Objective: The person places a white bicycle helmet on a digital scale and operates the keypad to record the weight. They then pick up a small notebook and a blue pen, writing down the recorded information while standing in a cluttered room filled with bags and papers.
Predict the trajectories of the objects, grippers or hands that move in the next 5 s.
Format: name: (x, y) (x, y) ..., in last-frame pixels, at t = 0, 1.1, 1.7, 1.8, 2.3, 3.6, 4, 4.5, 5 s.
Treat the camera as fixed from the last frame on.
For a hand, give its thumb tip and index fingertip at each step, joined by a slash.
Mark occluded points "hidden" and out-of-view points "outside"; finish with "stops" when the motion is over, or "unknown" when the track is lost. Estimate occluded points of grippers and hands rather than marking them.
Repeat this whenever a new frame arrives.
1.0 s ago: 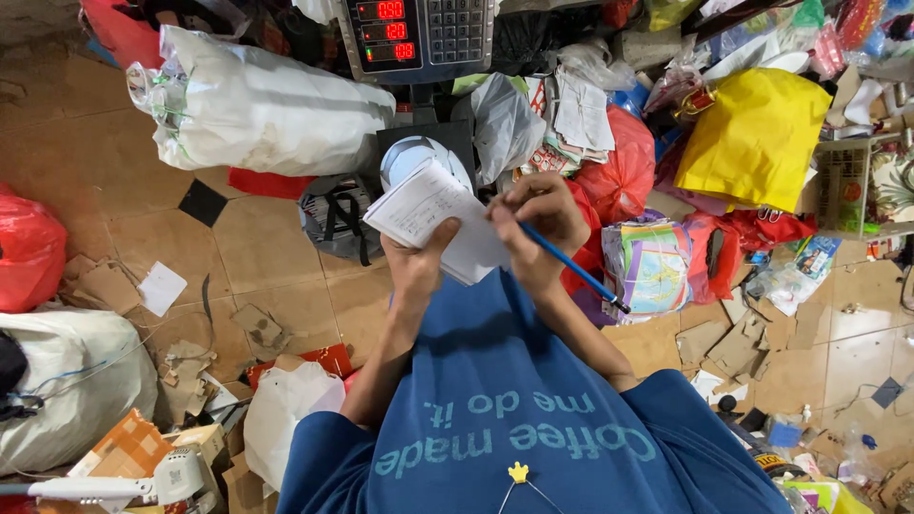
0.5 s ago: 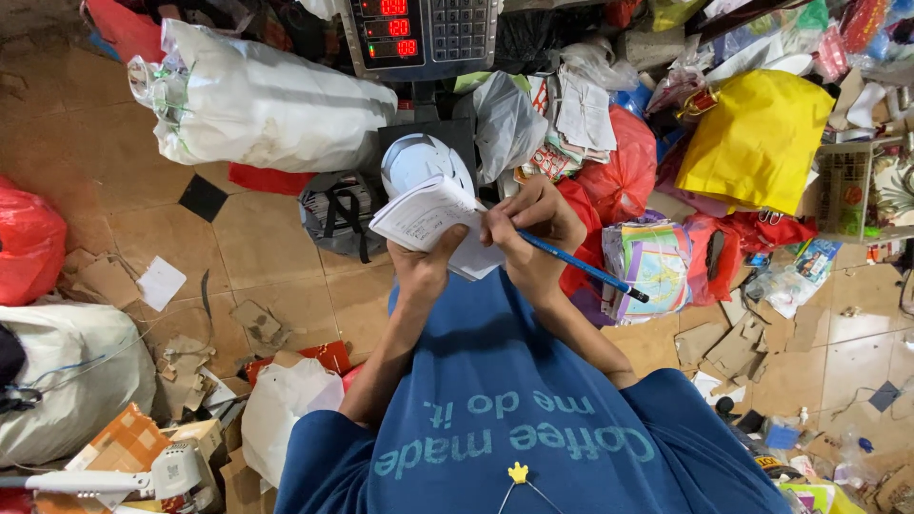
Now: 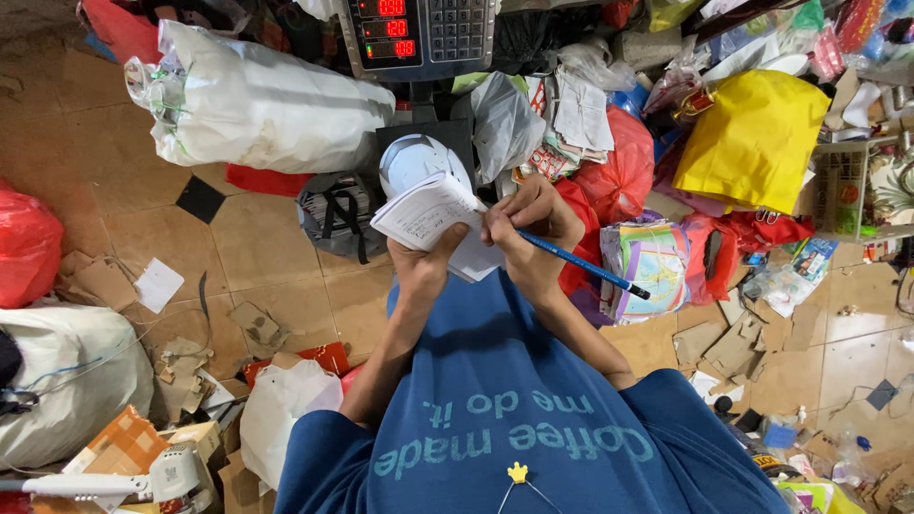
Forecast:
small notebook: (440, 227) (444, 221) (443, 220) (443, 220) (443, 211) (426, 175) (426, 159) (406, 172) (443, 201)
blue pen: (568, 257) (575, 244) (575, 243) (577, 242) (567, 229) (520, 237) (467, 269) (476, 258) (450, 207)
left hand: (463, 228)/(452, 207) (468, 224)/(458, 203) (468, 223)/(459, 204) (467, 223)/(459, 204) (457, 210)/(435, 184) (438, 175)/(353, 148) (400, 207)/(426, 198) (389, 203)/(410, 181) (421, 193)/(430, 165)
right hand: (495, 212)/(521, 223) (505, 202)/(529, 214) (505, 203)/(528, 212) (504, 203)/(527, 214) (517, 176)/(532, 179) (472, 245)/(484, 199) (413, 270)/(434, 210) (442, 216)/(447, 203) (474, 179)/(454, 153)

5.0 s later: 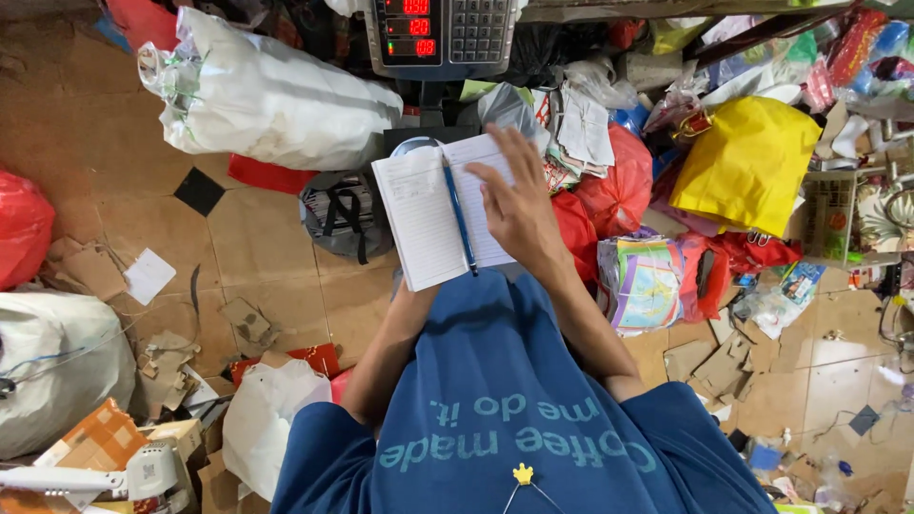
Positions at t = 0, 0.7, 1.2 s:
small notebook: (451, 208) (512, 185) (602, 109)
left hand: (430, 200)/(440, 173) (508, 190)/(503, 176) (580, 159)/(583, 130)
right hand: (486, 188)/(468, 162) (515, 233)/(532, 199) (592, 144)/(612, 126)

